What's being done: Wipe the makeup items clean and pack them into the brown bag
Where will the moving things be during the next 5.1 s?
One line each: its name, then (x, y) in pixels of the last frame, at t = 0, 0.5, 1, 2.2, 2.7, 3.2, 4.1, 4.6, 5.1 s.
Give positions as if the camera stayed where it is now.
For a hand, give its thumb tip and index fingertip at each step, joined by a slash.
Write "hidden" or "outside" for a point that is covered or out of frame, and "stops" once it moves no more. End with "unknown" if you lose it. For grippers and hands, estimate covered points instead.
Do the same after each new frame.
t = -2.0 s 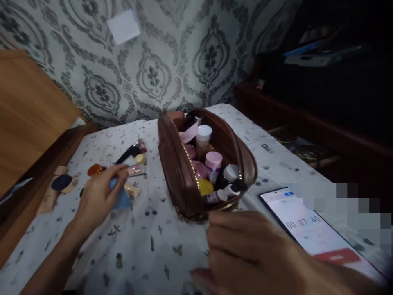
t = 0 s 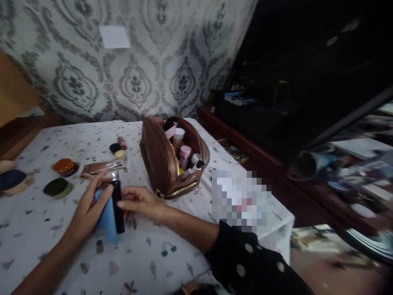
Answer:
blue wiping cloth: (107, 218) (100, 221) (113, 221) (75, 230) (75, 232) (74, 234) (77, 205) (117, 205) (78, 214)
black tube with silver cap: (118, 205) (117, 228) (116, 214) (109, 205) (110, 207) (110, 210) (108, 206) (124, 202) (114, 199)
left hand: (113, 185)/(111, 172) (108, 182)/(104, 190) (115, 183)/(119, 186) (99, 227)/(110, 211) (97, 230)/(111, 213) (95, 233)/(111, 214) (91, 183)/(97, 177) (126, 209)/(124, 193) (93, 217)/(97, 210)
right hand: (117, 206)/(119, 201) (102, 236)/(111, 219) (108, 224)/(120, 208) (120, 194)/(122, 192) (119, 195)/(125, 194) (119, 193)/(134, 207) (113, 200)/(126, 208) (112, 203)/(125, 210) (117, 197)/(125, 196)

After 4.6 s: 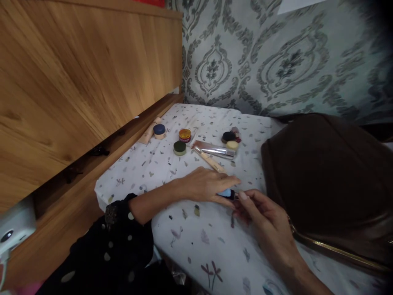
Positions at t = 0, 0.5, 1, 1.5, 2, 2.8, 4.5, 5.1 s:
blue wiping cloth: (225, 193) (193, 176) (225, 181) (205, 176) (221, 192) (340, 215) hidden hidden
black tube with silver cap: (231, 195) (223, 185) (232, 194) (220, 190) (235, 192) hidden hidden outside
left hand: (237, 205)/(235, 187) (203, 187)/(205, 183) (241, 184)/(240, 180) (225, 171)/(218, 175) (240, 209)/(235, 189) outside unknown
right hand: (238, 192)/(236, 205) (249, 190)/(245, 193) (241, 197)/(236, 195) (238, 198)/(237, 195) (256, 195)/(250, 201) unknown

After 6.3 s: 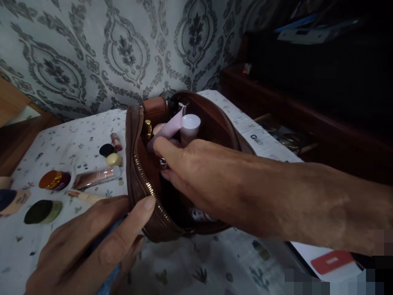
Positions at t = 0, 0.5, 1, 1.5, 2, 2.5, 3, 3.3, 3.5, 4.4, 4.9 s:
blue wiping cloth: (109, 256) (110, 256) (110, 256) (110, 256) (108, 256) (104, 260) (94, 270) (96, 235) (87, 220) (21, 215) (33, 219)
black tube with silver cap: (164, 170) (162, 166) (174, 190) (175, 189) (175, 189) (177, 176) stops
green jar with dark lid: (43, 212) (43, 212) (43, 212) (43, 212) (43, 212) (43, 212) (43, 212) (43, 212) (43, 212) (47, 213) (53, 211)
right hand: (171, 184)/(157, 171) (171, 174)/(159, 172) (168, 160)/(175, 181) (165, 165)/(176, 181) (166, 168)/(175, 182) (182, 155)/(241, 202) unknown

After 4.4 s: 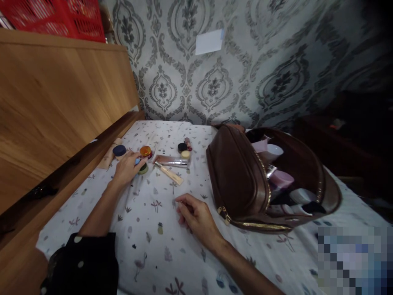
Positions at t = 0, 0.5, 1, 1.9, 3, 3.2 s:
blue wiping cloth: (138, 161) (142, 167) (146, 170) (154, 175) (180, 197) (183, 206)
green jar with dark lid: (142, 168) (146, 168) (149, 170) (154, 173) (182, 198) (188, 197)
left hand: (144, 158)/(142, 158) (153, 168)/(149, 167) (164, 174)/(171, 174) (161, 175)/(159, 173) (176, 171)/(187, 176) (183, 179)/(192, 178)
right hand: (177, 205)/(174, 205) (178, 205)/(175, 206) (180, 206)/(175, 204) (181, 205)/(174, 195) (193, 200)/(182, 201) (203, 192)/(185, 195)

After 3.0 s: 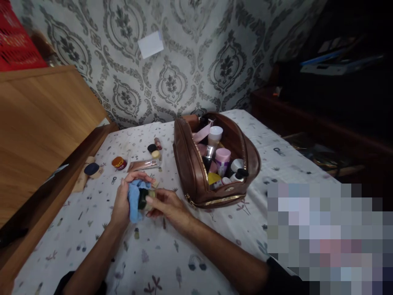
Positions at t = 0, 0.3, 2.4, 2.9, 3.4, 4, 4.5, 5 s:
blue wiping cloth: (134, 199) (137, 206) hidden (143, 197) (146, 201) (145, 207) (141, 206) (143, 185)
green jar with dark lid: (144, 199) (148, 196) hidden (149, 195) (154, 198) (157, 200) (148, 195) (133, 187)
left hand: (122, 177)/(144, 177) (129, 183)/(147, 178) unknown
right hand: (144, 198)/(145, 201) (153, 188)/(148, 195) unknown

